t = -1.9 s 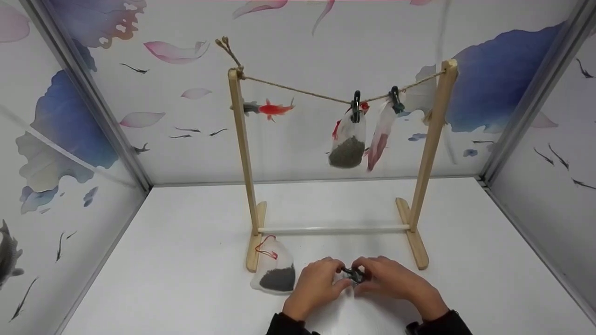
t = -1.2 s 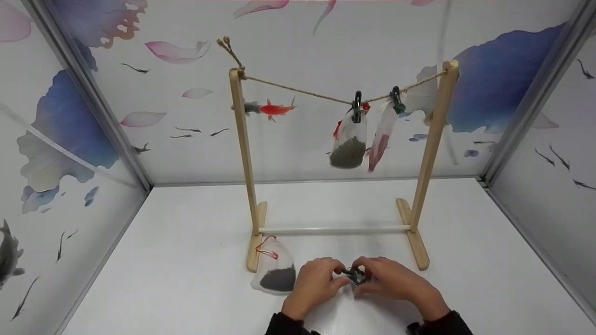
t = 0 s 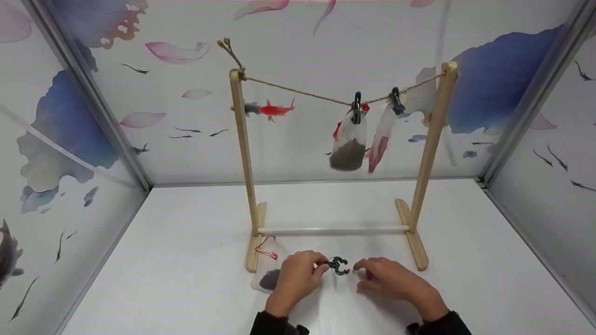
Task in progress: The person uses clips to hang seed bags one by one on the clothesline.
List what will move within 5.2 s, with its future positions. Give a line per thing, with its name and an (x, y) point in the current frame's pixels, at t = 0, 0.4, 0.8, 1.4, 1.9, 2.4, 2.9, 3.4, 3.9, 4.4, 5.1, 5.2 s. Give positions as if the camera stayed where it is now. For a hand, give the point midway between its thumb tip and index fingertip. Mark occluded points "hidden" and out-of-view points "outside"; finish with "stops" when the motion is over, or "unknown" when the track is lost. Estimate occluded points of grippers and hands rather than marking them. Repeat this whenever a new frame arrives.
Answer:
dark green plastic clip: (336, 265) (316, 262) (294, 261) (268, 250) (252, 244) (252, 245) (253, 246) (253, 247) (253, 247) (251, 238) (258, 215) (258, 208)
white mesh bag of dark seeds with red drawstring: (270, 266) (270, 266) (270, 266) (270, 266) (270, 266) (270, 266) (270, 266) (278, 266) (280, 262) (288, 251) (299, 208) (301, 202)
left hand: (332, 264) (312, 263) (291, 262) (264, 252) (247, 248) (248, 248) (248, 250) (248, 250) (249, 251) (246, 243) (252, 222) (252, 215)
right hand: (360, 280) (359, 282) (358, 281) (351, 278) (319, 255) (294, 250) (290, 255) (294, 257) (298, 254) (301, 241) (303, 206) (304, 201)

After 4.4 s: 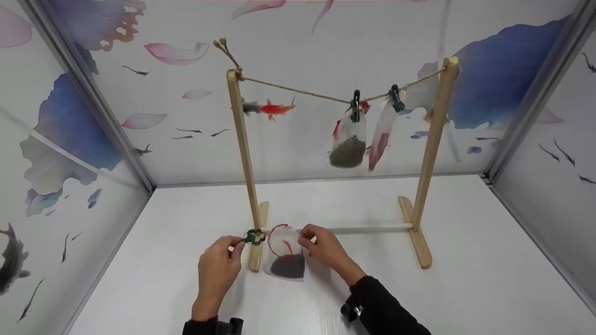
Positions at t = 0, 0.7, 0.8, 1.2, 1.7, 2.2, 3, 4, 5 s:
dark green plastic clip: (253, 237) (259, 215) (259, 208) (259, 174) (258, 138) (266, 114) (277, 91) (287, 95) (289, 98)
white mesh bag of dark seeds with red drawstring: (285, 254) (291, 215) (292, 209) (291, 181) (291, 130) (289, 128) (294, 123) (297, 123) (293, 133)
left hand: (248, 243) (253, 222) (253, 216) (251, 183) (250, 146) (258, 121) (261, 95) (280, 96) (275, 113)
right hand: (303, 240) (304, 205) (305, 200) (308, 173) (313, 130) (310, 122) (312, 110) (313, 106) (310, 120)

